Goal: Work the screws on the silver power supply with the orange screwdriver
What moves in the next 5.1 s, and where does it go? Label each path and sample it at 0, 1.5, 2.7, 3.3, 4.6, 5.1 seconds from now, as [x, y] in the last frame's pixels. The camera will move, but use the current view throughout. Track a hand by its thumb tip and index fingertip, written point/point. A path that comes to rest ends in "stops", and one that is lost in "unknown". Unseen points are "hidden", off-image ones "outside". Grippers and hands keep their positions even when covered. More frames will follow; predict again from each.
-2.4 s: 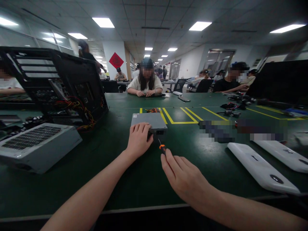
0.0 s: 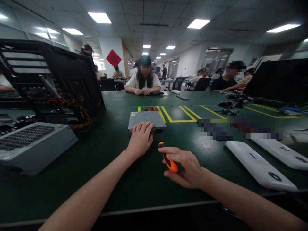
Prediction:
orange and black screwdriver: [166, 156] [163, 158] [164, 159] [170, 149] [167, 149] [167, 156]
right hand: [168, 174]/[166, 159] [164, 179]/[158, 162] [164, 180]/[161, 164] [172, 160]/[167, 152] [170, 159]/[166, 152] [165, 162]/[169, 158]

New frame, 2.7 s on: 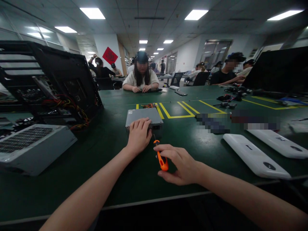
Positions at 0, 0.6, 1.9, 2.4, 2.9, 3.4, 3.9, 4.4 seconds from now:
orange and black screwdriver: [160, 154] [166, 144] [162, 144] [163, 151] [162, 150] [163, 150] [162, 151] [159, 155]
left hand: [150, 130]/[152, 122] [150, 130]/[152, 122] [151, 131]/[153, 126] [150, 131]/[152, 123] [152, 132]/[154, 132] [150, 131]/[153, 121] [150, 131]/[153, 124] [149, 132]/[154, 124]
right hand: [160, 174]/[157, 158] [168, 154]/[163, 147] [165, 153]/[163, 147] [161, 157]/[165, 153] [159, 157]/[155, 149] [168, 171]/[156, 156] [166, 173]/[156, 156] [161, 178]/[152, 161]

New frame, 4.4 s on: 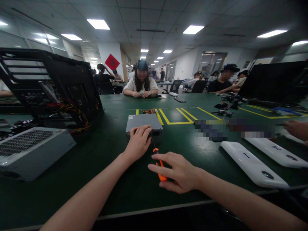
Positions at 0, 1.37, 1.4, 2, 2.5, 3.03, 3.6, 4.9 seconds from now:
left hand: [150, 137]/[154, 130] [149, 137]/[154, 130] [149, 137]/[154, 130] [152, 139]/[155, 133] [152, 139]/[155, 138] [152, 139]/[154, 138] [147, 136]/[152, 128] [148, 137]/[152, 128]
right hand: [161, 185]/[152, 168] [165, 166]/[160, 166] [166, 165]/[161, 165] [161, 169]/[160, 166] [162, 180]/[155, 169] [161, 179]/[156, 167] [161, 183]/[160, 164] [163, 169]/[159, 168]

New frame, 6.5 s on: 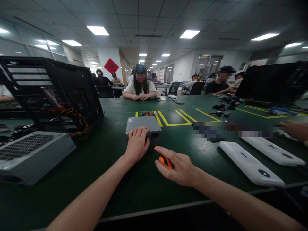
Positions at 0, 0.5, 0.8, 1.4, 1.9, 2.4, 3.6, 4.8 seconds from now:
orange and black screwdriver: [161, 157] [162, 154] [163, 152] [164, 149] [168, 148] [164, 150] [165, 150] [189, 151]
left hand: [148, 138]/[151, 131] [148, 138]/[151, 131] [147, 138]/[150, 131] [148, 137]/[150, 131] [148, 136]/[150, 131] [148, 136]/[150, 131] [148, 137]/[150, 131] [160, 148]/[164, 147]
right hand: [162, 163]/[157, 160] [162, 163]/[157, 162] [165, 161]/[161, 159] [165, 160]/[162, 156] [169, 155]/[166, 147] [166, 160]/[162, 154] [167, 160]/[161, 157] [184, 145]/[183, 147]

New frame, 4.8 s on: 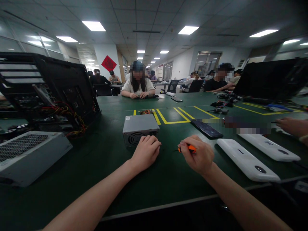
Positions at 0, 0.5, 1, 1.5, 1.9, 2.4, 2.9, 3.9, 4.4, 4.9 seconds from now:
orange and black screwdriver: [186, 149] [179, 140] [180, 145] [173, 147] [172, 150] [175, 150] [172, 150] [171, 150] [165, 151] [162, 154]
left hand: [158, 147]/[161, 145] [162, 153]/[164, 154] [156, 152]/[157, 147] [158, 152]/[159, 148] [158, 153]/[160, 146] [155, 147]/[156, 144] [155, 147]/[157, 144] [154, 147]/[157, 144] [147, 138]/[151, 134] [146, 138]/[149, 130]
right hand: [182, 143]/[180, 145] [176, 139]/[177, 130] [180, 144]/[184, 136] [172, 147]/[172, 143] [171, 151]/[169, 147] [174, 154]/[174, 153] [172, 153]/[171, 153] [169, 152]/[169, 153] [165, 161]/[163, 156] [163, 168]/[160, 161]

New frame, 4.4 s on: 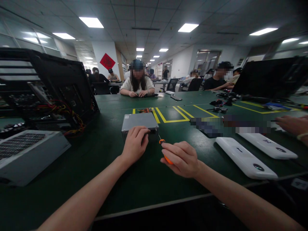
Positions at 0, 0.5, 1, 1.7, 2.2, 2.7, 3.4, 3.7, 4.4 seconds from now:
right hand: [164, 160]/[162, 155] [162, 167]/[159, 160] [161, 169]/[160, 160] [167, 168]/[160, 159] [163, 171]/[158, 159] [162, 171]/[158, 160] [164, 168]/[160, 158] [161, 168]/[163, 160] [164, 169]/[156, 161]

